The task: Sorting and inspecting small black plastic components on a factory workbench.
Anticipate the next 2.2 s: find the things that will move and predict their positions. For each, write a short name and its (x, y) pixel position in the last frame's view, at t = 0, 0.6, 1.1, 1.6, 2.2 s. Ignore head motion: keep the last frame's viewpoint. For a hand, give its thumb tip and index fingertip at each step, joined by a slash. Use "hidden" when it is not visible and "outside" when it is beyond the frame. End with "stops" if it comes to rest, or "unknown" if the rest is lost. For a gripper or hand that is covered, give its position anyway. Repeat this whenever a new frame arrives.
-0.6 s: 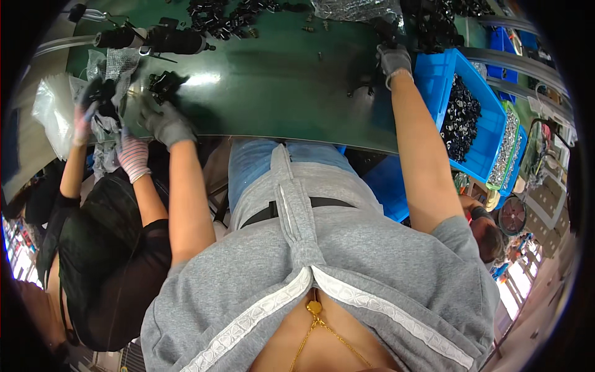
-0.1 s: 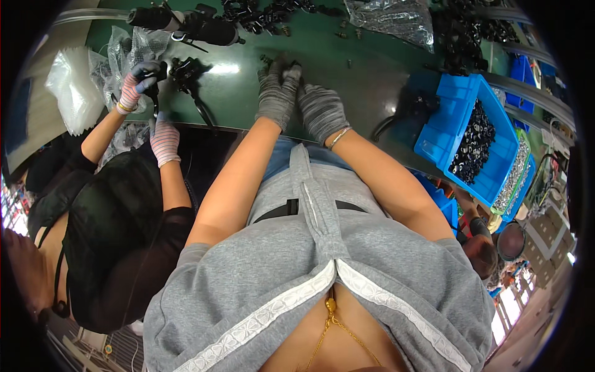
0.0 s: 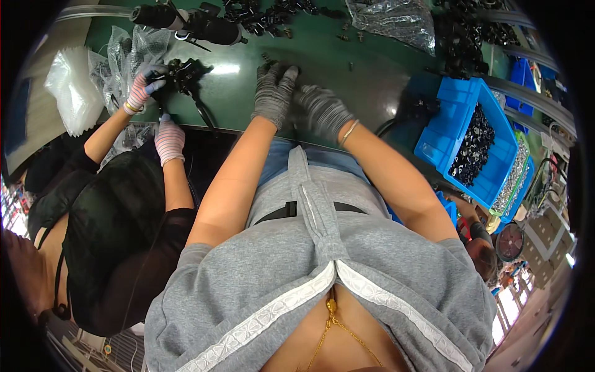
left hand: (294, 71)/(287, 60) (297, 94)/(293, 74) (296, 88)/(291, 71) stops
right hand: (304, 108)/(296, 97) (331, 28)/(333, 19) (299, 79)/(298, 73) (351, 70)/(351, 63) (310, 75)/(306, 68)

